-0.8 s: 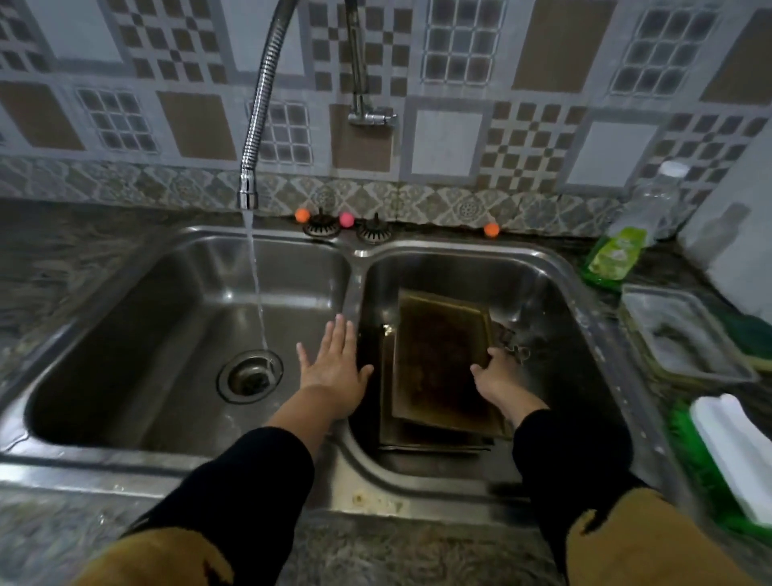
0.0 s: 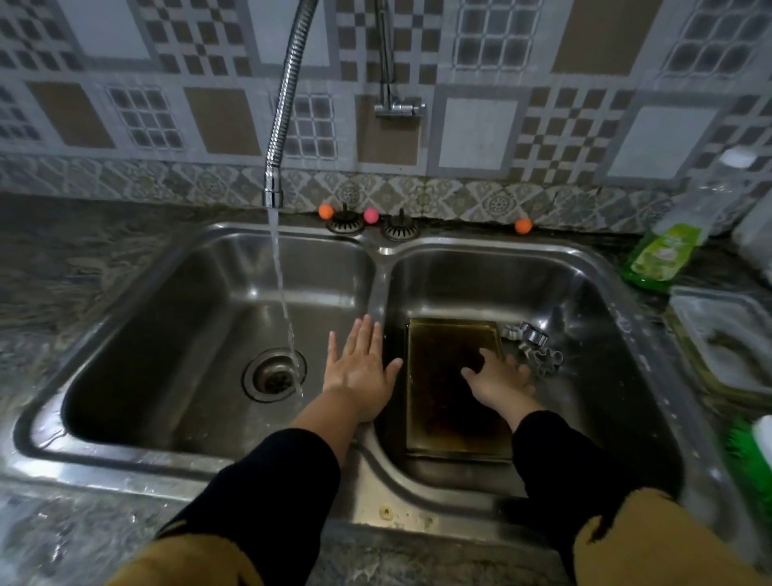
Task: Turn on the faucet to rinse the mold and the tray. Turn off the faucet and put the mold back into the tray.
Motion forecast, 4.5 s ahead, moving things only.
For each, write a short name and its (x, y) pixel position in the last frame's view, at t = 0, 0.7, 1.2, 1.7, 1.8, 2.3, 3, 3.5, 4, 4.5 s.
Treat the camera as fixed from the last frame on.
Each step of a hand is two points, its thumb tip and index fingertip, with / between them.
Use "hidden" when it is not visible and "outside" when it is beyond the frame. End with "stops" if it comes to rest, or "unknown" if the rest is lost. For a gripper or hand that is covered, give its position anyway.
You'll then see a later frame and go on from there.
bunch of metal cookie molds: (534, 347) (534, 347) (534, 347) (534, 347) (534, 347) (534, 347) (514, 348) (521, 314) (463, 387) (464, 387)
chrome faucet handle: (419, 109) (419, 109) (423, 96) stops
left hand: (396, 355)/(377, 319) (302, 89)/(287, 22) (317, 107)/(293, 48) (321, 124)/(288, 50) (326, 146)/(300, 60) (507, 319)/(513, 286) (521, 353)/(513, 328) (540, 331)/(523, 290) (467, 404)/(450, 362) (479, 382)/(419, 352)
right hand: (465, 368)/(483, 348) (434, 123)/(426, 106) (427, 67)/(417, 72) (424, 101)/(424, 100) (429, 126)/(432, 131) (551, 307)/(548, 302) (526, 363)/(534, 333) (528, 336)/(536, 309) (480, 399)/(478, 358) (496, 363)/(506, 362)

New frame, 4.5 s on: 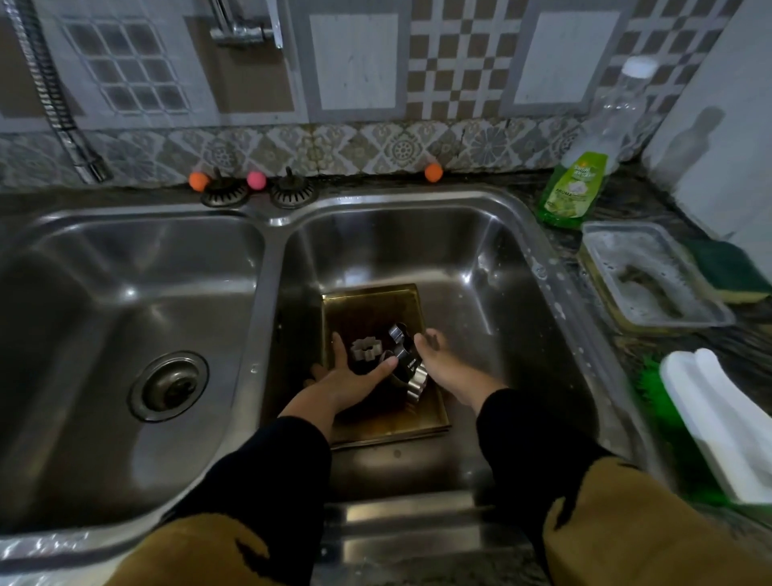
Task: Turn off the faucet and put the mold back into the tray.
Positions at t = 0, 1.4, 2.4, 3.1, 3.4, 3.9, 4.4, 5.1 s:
stained golden baking tray: (380, 362) (397, 192) (320, 30) (314, 74) (262, 379) outside outside outside
bunch of metal cookie molds: (393, 359) (410, 205) (325, 92) (320, 165) (246, 433) outside outside outside
left hand: (397, 359)/(333, 334) (389, 208)/(350, 150) (275, 93)/(238, 31) (239, 189)/(156, 66) (149, 519)/(47, 368) outside outside outside
right hand: (415, 333)/(429, 328) (453, 171)/(487, 98) outside unknown

